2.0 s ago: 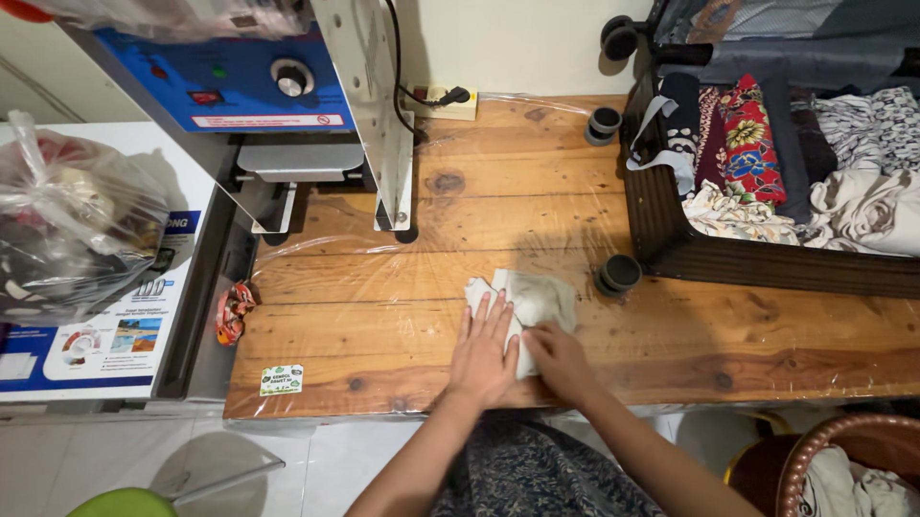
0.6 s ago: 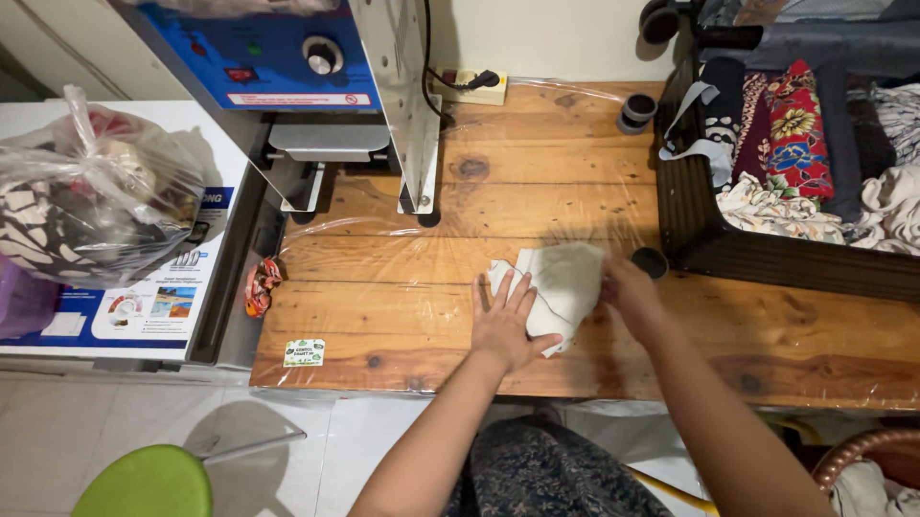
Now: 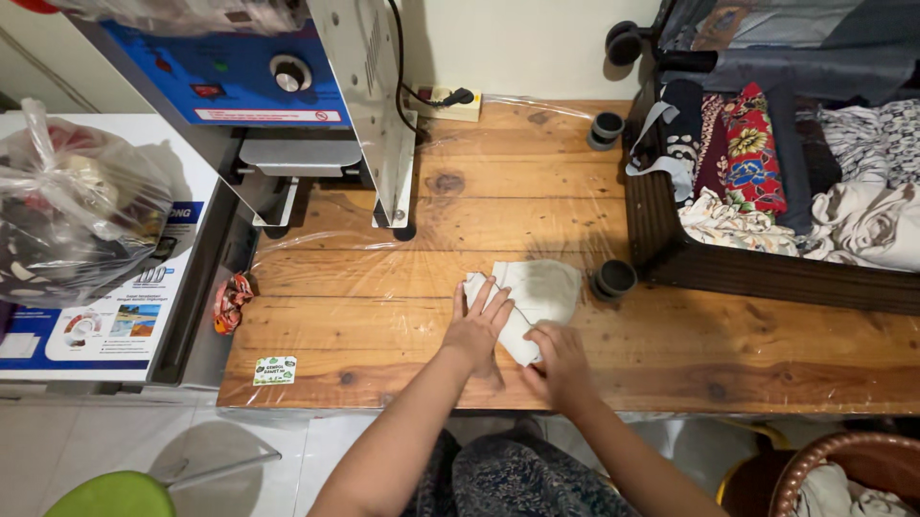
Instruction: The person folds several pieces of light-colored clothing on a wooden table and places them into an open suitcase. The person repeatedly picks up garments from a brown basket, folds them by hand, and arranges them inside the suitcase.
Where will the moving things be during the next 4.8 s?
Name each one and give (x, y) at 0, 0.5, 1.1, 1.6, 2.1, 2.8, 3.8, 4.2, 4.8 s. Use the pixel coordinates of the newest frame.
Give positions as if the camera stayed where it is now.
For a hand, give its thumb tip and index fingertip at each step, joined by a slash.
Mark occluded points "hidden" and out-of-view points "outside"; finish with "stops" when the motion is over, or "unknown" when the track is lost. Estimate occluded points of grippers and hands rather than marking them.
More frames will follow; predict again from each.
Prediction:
off-white garment: (529, 304) (520, 295) (531, 317) (525, 313) (517, 329) (518, 364) (750, 194) (712, 205) (712, 190)
left hand: (494, 389)/(508, 301) (485, 334)/(523, 302) (503, 333)/(537, 297) (505, 330)/(534, 277) (502, 326)/(522, 304) (494, 375)/(515, 330) (708, 225)/(694, 188) (694, 222)/(707, 180) (689, 186)/(673, 181)
right hand: (523, 365)/(529, 334) (543, 333)/(549, 314) (562, 311)/(578, 294) (541, 316)/(548, 293) (524, 373)/(532, 329) (533, 395)/(547, 371) (778, 220)/(800, 215) (728, 233)/(761, 203) (731, 219)/(749, 177)

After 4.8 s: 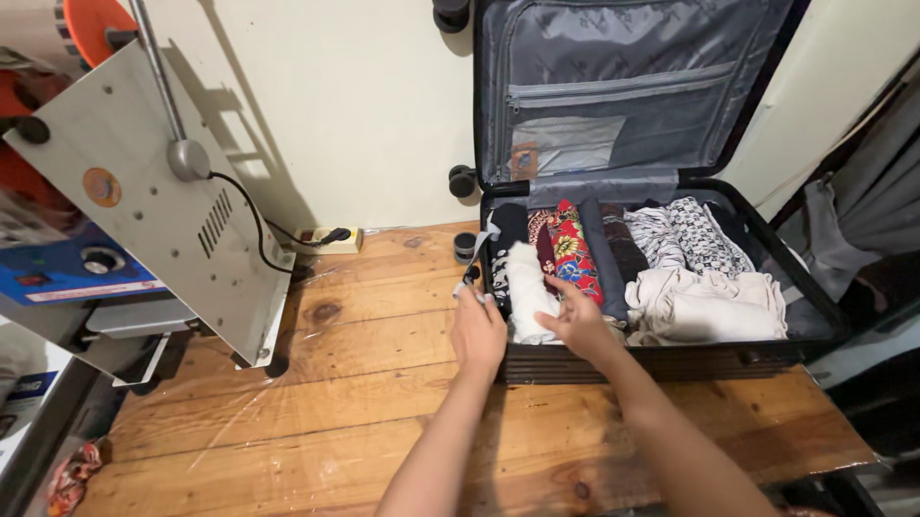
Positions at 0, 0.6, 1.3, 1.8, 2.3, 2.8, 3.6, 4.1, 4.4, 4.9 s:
off-white garment: (529, 294) (511, 297) (511, 293) stops
left hand: (488, 299)/(477, 296) (507, 315)/(499, 286) (520, 332)/(504, 300) (512, 407)/(505, 355) outside/(505, 469) outside outside outside outside outside
right hand: (535, 319)/(545, 281) (514, 329)/(516, 302) (520, 332)/(516, 298) (530, 399)/(540, 348) outside/(578, 507) outside outside outside outside outside

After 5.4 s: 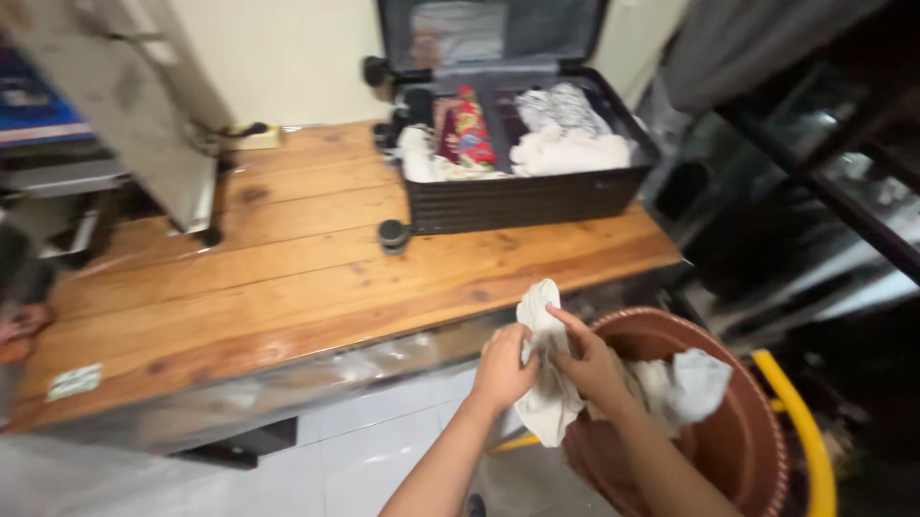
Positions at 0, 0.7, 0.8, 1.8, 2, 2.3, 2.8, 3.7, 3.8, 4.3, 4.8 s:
pale grey-white underwear: (545, 362) (330, 303) (317, 298) (273, 260) (265, 261) (275, 261) (281, 273) (323, 264) (322, 243) (295, 227) (295, 229)
left hand: (534, 353)/(526, 335) (243, 300)/(240, 289) (213, 296)/(205, 286) (194, 258)/(186, 265) (193, 266)/(180, 262) (195, 260)/(197, 245) (188, 304)/(168, 283) (272, 234)/(270, 215) (287, 211)/(281, 182) (273, 310)/(290, 282) (273, 289)/(277, 286)
right hand: (553, 356)/(549, 311) (362, 293)/(350, 276) (359, 275)/(354, 264) (318, 222)/(314, 189) (304, 244)/(301, 201) (318, 235)/(309, 211) (333, 301)/(327, 281) (378, 282)/(382, 260) (362, 283)/(373, 261) (328, 305)/(321, 285) (325, 283)/(332, 281)

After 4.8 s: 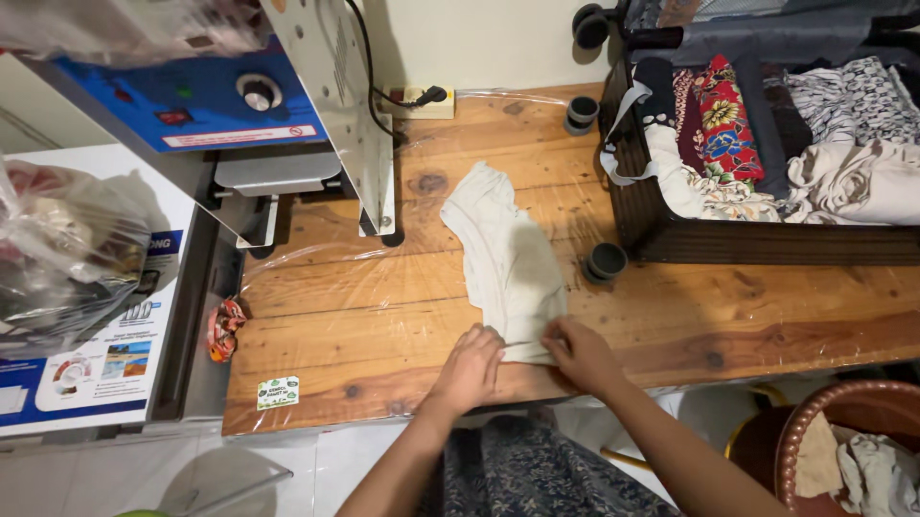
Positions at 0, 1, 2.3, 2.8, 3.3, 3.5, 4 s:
left hand: (500, 354)/(505, 349) (499, 359)/(507, 336) (488, 337)/(495, 319) (487, 343)/(498, 324) (497, 311)/(501, 310) (499, 305)/(500, 302) (507, 325)/(500, 315)
right hand: (547, 343)/(551, 338) (550, 361)/(552, 343) (556, 343)/(552, 321) (556, 345)/(551, 338) (552, 322)/(554, 313) (539, 358)/(533, 335) (548, 351)/(533, 323)

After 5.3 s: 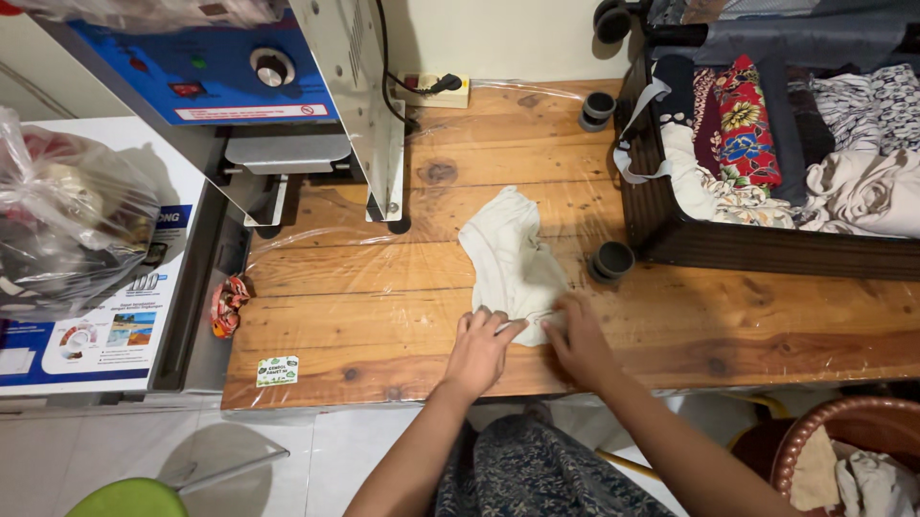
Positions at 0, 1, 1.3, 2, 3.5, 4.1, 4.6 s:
pale grey-white underwear: (512, 264) (508, 261) (509, 260) (512, 265) (501, 265) (498, 249) (497, 254)
left hand: (502, 344)/(526, 324) (503, 356)/(520, 322) (506, 333)/(515, 309) (508, 341)/(520, 316) (458, 244)/(440, 236) (533, 295)/(535, 270) (517, 319)/(516, 291)
right hand: (546, 326)/(556, 306) (541, 335)/(539, 316) (536, 317)/(539, 310) (538, 319)/(545, 312) (535, 321)/(529, 303) (542, 320)/(533, 305) (533, 309)/(524, 293)

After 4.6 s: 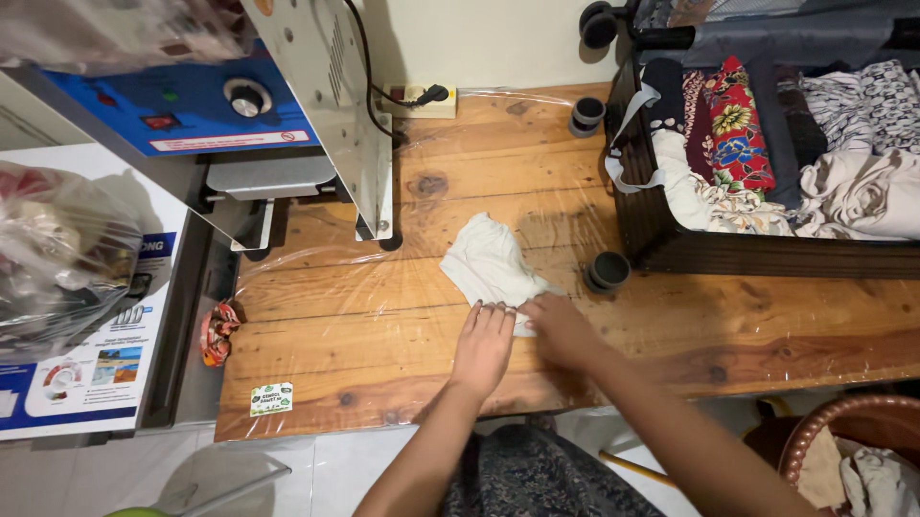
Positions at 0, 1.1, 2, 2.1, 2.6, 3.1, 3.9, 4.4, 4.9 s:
pale grey-white underwear: (492, 271) (502, 294) (504, 301) (505, 306) (513, 317) (515, 313) (521, 321) (526, 308) (524, 311)
left hand: (514, 338)/(512, 310) (485, 313)/(493, 312) (510, 359)/(495, 314) (509, 357)/(491, 309) (517, 350)/(503, 315) (518, 350)/(502, 314) (531, 344)/(513, 310) (509, 352)/(518, 304) (497, 348)/(514, 305)
right hand: (530, 327)/(520, 311) (549, 356)/(557, 326) (549, 345)/(543, 324) (544, 345)/(540, 329) (537, 301)/(555, 281) (548, 297)/(558, 288) (558, 311)/(546, 288) (567, 309)/(585, 284) (558, 367)/(551, 340)

